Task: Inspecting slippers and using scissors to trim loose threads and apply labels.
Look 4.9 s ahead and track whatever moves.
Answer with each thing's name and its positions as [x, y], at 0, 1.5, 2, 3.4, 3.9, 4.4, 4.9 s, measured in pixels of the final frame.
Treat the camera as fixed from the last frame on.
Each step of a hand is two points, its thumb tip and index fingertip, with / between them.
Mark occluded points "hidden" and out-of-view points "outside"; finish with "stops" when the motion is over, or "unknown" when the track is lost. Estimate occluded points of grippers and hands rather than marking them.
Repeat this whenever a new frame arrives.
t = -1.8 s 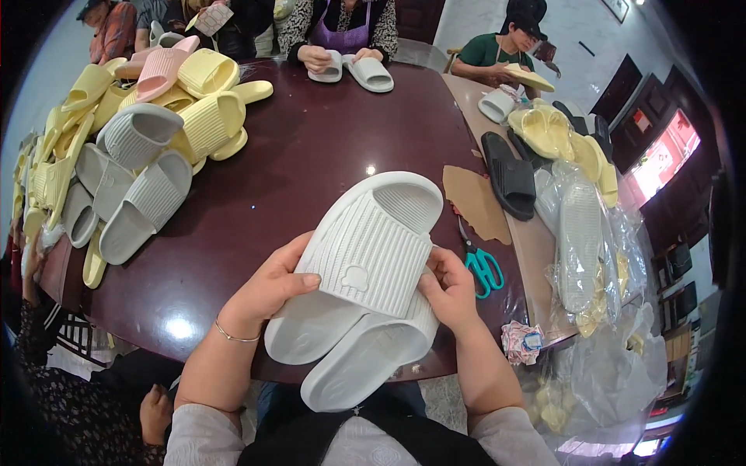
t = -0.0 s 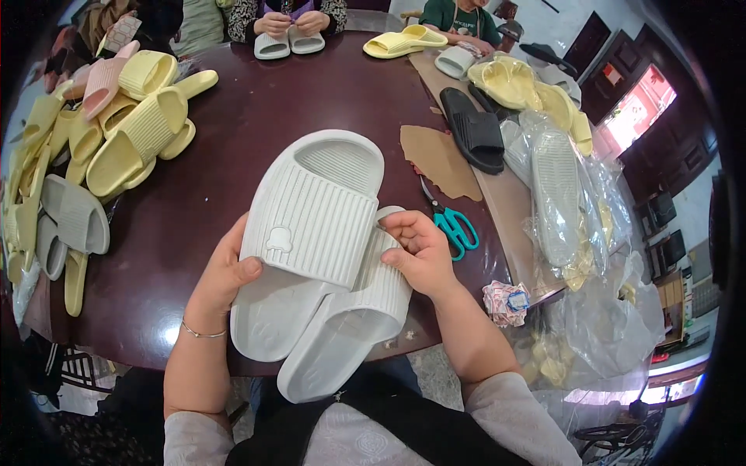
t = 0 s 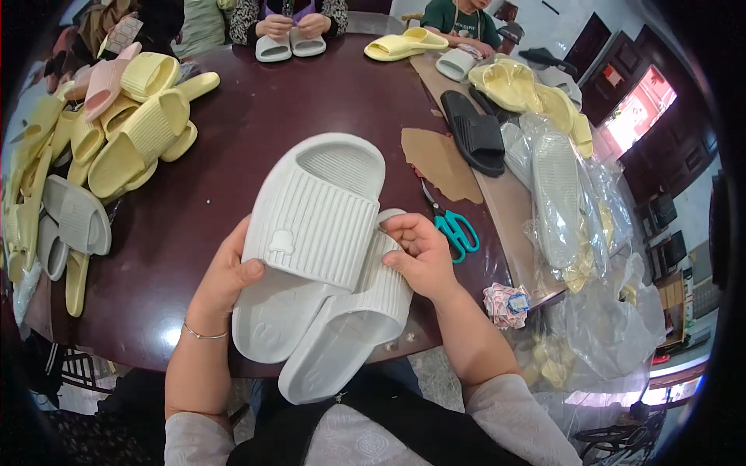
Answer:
light grey ribbed slipper: [310, 245] [286, 278] hidden [287, 256] [284, 242] [292, 221] [300, 237]
light grey ribbed slipper: [351, 319] [353, 334] [350, 333] [351, 311] [346, 286] [198, 213] [209, 237]
left hand: [262, 269]/[277, 211] [273, 256]/[262, 219] unknown
right hand: [380, 260]/[384, 224] [415, 236]/[411, 241] [414, 232]/[410, 237] [370, 231]/[372, 212] [420, 175]/[431, 152] [360, 215]/[372, 176] [331, 235]/[347, 193]

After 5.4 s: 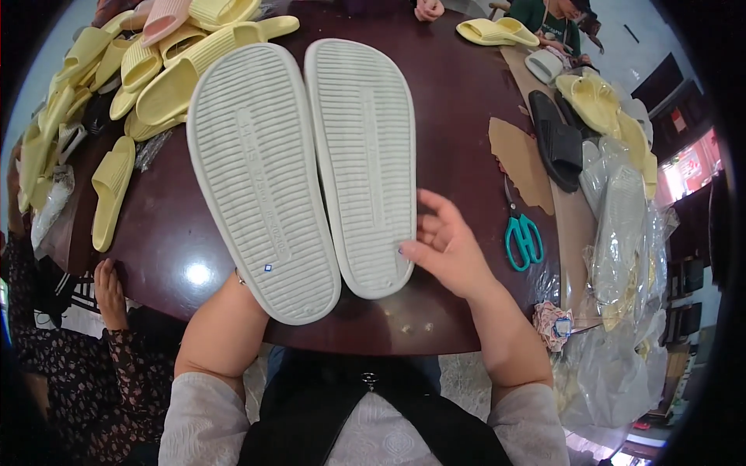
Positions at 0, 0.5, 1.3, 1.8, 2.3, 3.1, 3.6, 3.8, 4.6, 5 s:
light grey ribbed slipper: [366, 167] [375, 166] [381, 158] [367, 147] [371, 157] [351, 153] [366, 155] [366, 159] hidden hidden
small blue sticker: [400, 248] [412, 251] [421, 266] [418, 251] [395, 255] [365, 261] hidden hidden hidden hidden
left hand: [281, 150]/[315, 130] [280, 161]/[321, 143] [264, 152]/[319, 126] [271, 151]/[324, 129] [274, 174]/[331, 148] [257, 165]/[306, 134] [263, 171]/[308, 140] [269, 171]/[313, 139] unknown
right hand: [406, 240]/[410, 194] [411, 253]/[405, 215] [420, 264]/[410, 219] [417, 253]/[411, 207] [408, 257]/[403, 222] [374, 268]/[373, 258] [375, 264]/[381, 257] [379, 263]/[387, 259] [442, 230]/[442, 209] [449, 220]/[443, 204]

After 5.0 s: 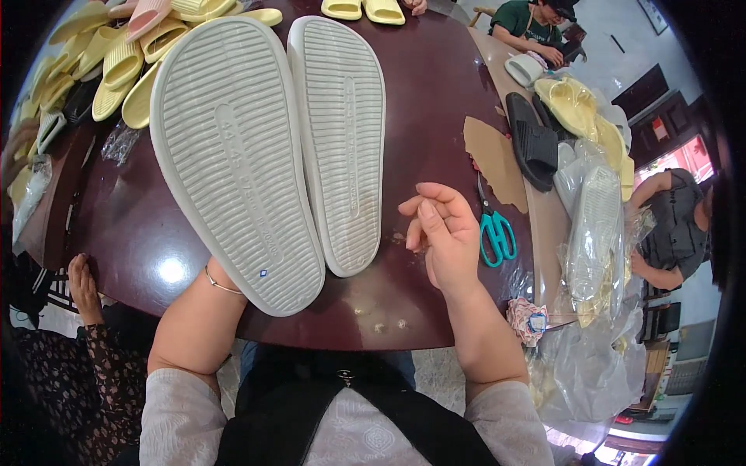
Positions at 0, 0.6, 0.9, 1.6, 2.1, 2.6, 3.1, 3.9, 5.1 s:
light grey ribbed slipper: hidden hidden [336, 141] [370, 149] [378, 161] [372, 160] [370, 162] [277, 49] [284, 173]
light grey ribbed slipper: hidden hidden [230, 162] [280, 157] [301, 177] [294, 174] [291, 178] [353, 159] [349, 259]
right hand: [423, 204]/[417, 188] [418, 205]/[414, 191] [416, 203]/[408, 188] [520, 285]/[522, 276] [549, 314]/[551, 304] [543, 322]/[553, 298] [541, 320]/[548, 300] [403, 272]/[393, 251] [433, 200]/[436, 184]

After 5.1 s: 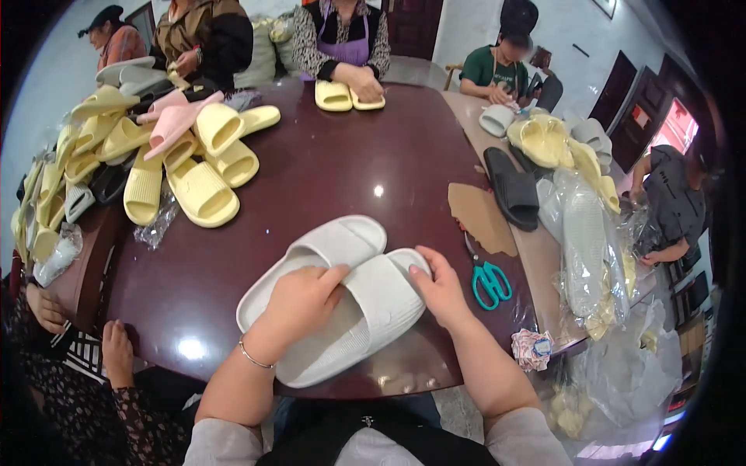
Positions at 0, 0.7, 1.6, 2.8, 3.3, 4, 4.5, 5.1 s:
light grey ribbed slipper: [305, 266] [260, 284] [242, 292] [225, 272] [152, 259] [126, 286] stops
light grey ribbed slipper: [359, 317] [320, 334] [304, 333] [283, 313] [194, 289] [161, 303] stops
left hand: [338, 291]/[348, 271] [293, 335]/[299, 315] [313, 355]/[312, 336] [261, 300]/[261, 274] [184, 277]/[177, 252] [428, 420]/[431, 389] [429, 395]/[445, 382] [386, 339]/[393, 273]
right hand: [413, 265]/[416, 251] [429, 275]/[429, 267] [429, 306]/[422, 301] [392, 296]/[395, 290] [401, 292]/[402, 288] [394, 287]/[393, 284] [387, 283]/[386, 279] [373, 284]/[373, 280]

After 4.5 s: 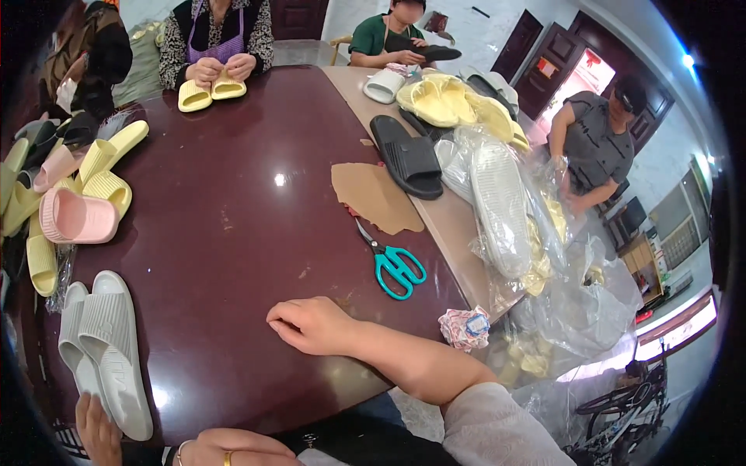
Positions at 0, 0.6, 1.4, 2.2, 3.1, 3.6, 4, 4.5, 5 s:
off-white ribbed slipper: [501, 207] [501, 207] [501, 207] [501, 207] [500, 216] [491, 216] [484, 211] [498, 225] [484, 259]
off-white ribbed slipper: hidden hidden hidden hidden [549, 234] [551, 219] [543, 201] [554, 219] [517, 187]
clear plastic bag: [506, 202] [506, 202] [506, 202] [506, 202] [509, 210] [513, 206] [507, 198] [518, 209] [469, 217]
left hand: outside outside [283, 460]/outside outside outside outside outside outside [322, 365]/[309, 303]
right hand: [275, 324]/[273, 319] [260, 327]/[259, 322] [284, 317]/[282, 313] [536, 294]/[533, 291] [545, 272]/[537, 265] [545, 256]/[549, 254] [537, 247]/[553, 256] [540, 263]/[547, 264] [554, 279]/[560, 261]

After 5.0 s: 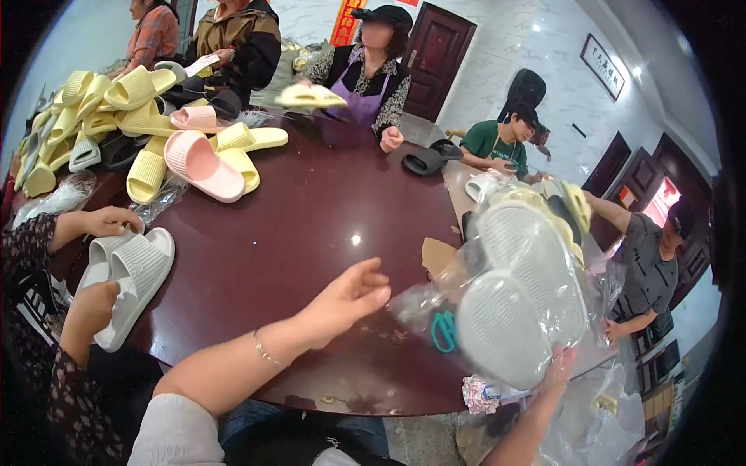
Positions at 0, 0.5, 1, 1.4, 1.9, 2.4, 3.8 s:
off-white ribbed slipper: [504, 330] [491, 348] [541, 371] [406, 372] [392, 325] [370, 322] [370, 322]
off-white ribbed slipper: [536, 266] [521, 283] [572, 313] [508, 328] [379, 328] [391, 345] [366, 320]
clear plastic bag: [501, 297] [490, 302] [468, 203] [424, 182] [403, 162] [479, 276] [564, 315]
left hand: [386, 293]/[386, 270] [440, 288]/[432, 295] [374, 164]/[376, 171] [366, 163]/[369, 172] [345, 159]/[353, 165] [422, 302]/[420, 299] [381, 401]/[402, 374]
right hand: [553, 347]/[562, 336] [553, 353]/[562, 335] [577, 382]/[579, 373] [523, 382]/[533, 365] [409, 402]/[408, 385] [458, 325]/[450, 307] [569, 349]/[569, 347]

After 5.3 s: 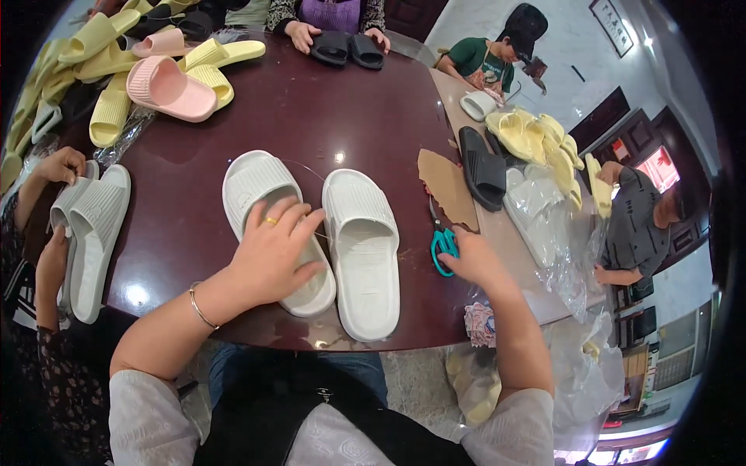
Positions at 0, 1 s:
off-white ribbed slipper: [277, 233] [305, 229]
teal-handled scissors: [441, 239] [404, 192]
left hand: [316, 267]/[328, 227] [340, 246]/[339, 229]
right hand: [446, 253]/[455, 238] [393, 210]/[421, 195]

